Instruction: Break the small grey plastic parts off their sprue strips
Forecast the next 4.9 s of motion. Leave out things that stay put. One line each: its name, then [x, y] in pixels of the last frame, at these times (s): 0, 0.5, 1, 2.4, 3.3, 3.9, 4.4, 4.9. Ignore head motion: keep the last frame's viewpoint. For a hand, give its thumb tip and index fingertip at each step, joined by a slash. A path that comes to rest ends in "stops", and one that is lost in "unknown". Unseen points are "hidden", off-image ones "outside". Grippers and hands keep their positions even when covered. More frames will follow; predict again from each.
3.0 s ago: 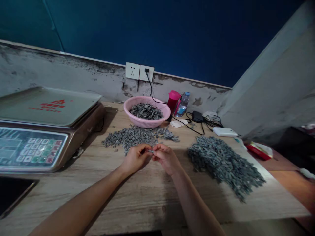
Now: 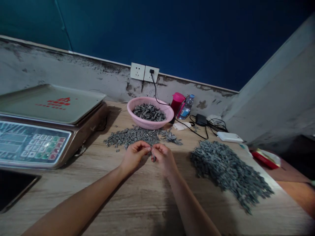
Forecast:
small grey plastic part: [151, 149] [152, 151] [152, 158] [150, 150] [154, 154] [150, 152] [150, 149] [154, 150]
left hand: [151, 148]/[150, 148] [152, 151]/[152, 149] [155, 162]/[152, 159] [150, 150]/[151, 149] [155, 156]/[155, 153] [152, 153]/[153, 152] [150, 151]/[150, 149] [150, 150]/[151, 149]
right hand: [151, 147]/[152, 149] [153, 151]/[154, 153] [154, 160]/[155, 155] [154, 148]/[155, 150] [157, 153]/[158, 153] [152, 152]/[156, 150] [153, 148]/[155, 149] [157, 150]/[156, 149]

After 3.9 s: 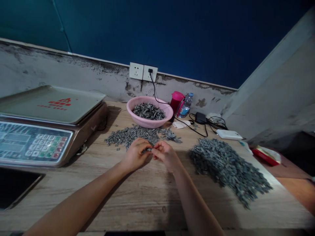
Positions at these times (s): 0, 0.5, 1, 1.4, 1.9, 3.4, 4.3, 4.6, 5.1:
small grey plastic part: [150, 150] [150, 147] [154, 148] [153, 149] [153, 149] [152, 144] [153, 142] [155, 144] [152, 147]
right hand: [152, 150]/[156, 148] [153, 146]/[155, 147] [157, 148]/[156, 147] [154, 151]/[156, 147] [156, 147]/[158, 146] [152, 150]/[153, 141] [151, 150]/[153, 140] [153, 149]/[155, 140] [155, 148]/[157, 142]

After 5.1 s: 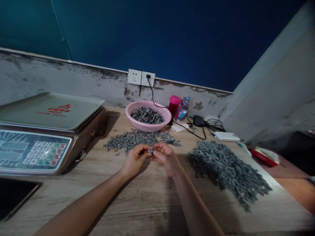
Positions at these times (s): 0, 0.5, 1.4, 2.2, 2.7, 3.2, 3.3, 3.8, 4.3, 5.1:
small grey plastic part: hidden hidden hidden [165, 141] [172, 140] [159, 143] [157, 144] [155, 145] [154, 144] [152, 151]
left hand: [150, 153]/[151, 150] [149, 154]/[151, 151] [146, 154]/[146, 156] [144, 154]/[145, 154] [142, 154]/[144, 153] [142, 154]/[142, 155] [143, 154]/[142, 155] [143, 153]/[143, 156] [144, 151]/[146, 152] [149, 149]/[148, 150]
right hand: [154, 152]/[155, 146] [153, 153]/[155, 150] [168, 143]/[164, 141] [167, 141]/[166, 140] [173, 139]/[175, 139] [158, 145]/[161, 146] [157, 146]/[160, 147] [161, 144]/[155, 145] [159, 142]/[153, 145] [150, 150]/[150, 151]

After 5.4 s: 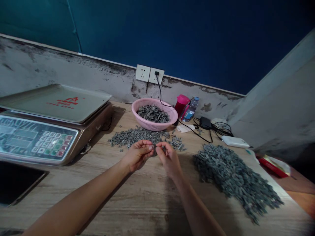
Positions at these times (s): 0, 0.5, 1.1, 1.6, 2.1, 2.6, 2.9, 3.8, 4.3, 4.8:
small grey plastic part: [156, 147] [155, 149] [154, 149] [154, 150] [154, 150] [154, 150] [155, 152] [156, 147] [157, 154] [155, 155]
left hand: [153, 147]/[151, 144] [154, 147]/[151, 145] [152, 147]/[149, 146] [154, 150]/[151, 143] [155, 150]/[151, 142] [155, 152]/[152, 143] [155, 154]/[154, 141] [156, 150]/[155, 147] [160, 158]/[159, 153] [159, 158]/[160, 155]
right hand: [158, 147]/[156, 147] [161, 143]/[158, 149] [159, 147]/[159, 146] [156, 150]/[158, 150] [155, 149]/[157, 151] [155, 150]/[158, 151] [155, 150]/[157, 146] [162, 148]/[160, 144] [161, 152]/[160, 154] [158, 155]/[162, 153]

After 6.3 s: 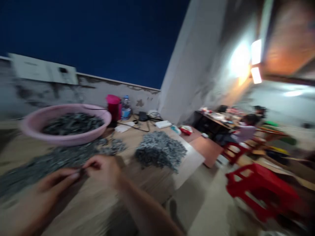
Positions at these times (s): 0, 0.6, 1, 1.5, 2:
small grey plastic part: [82, 170] [81, 167] [83, 166] [85, 166] [88, 164]

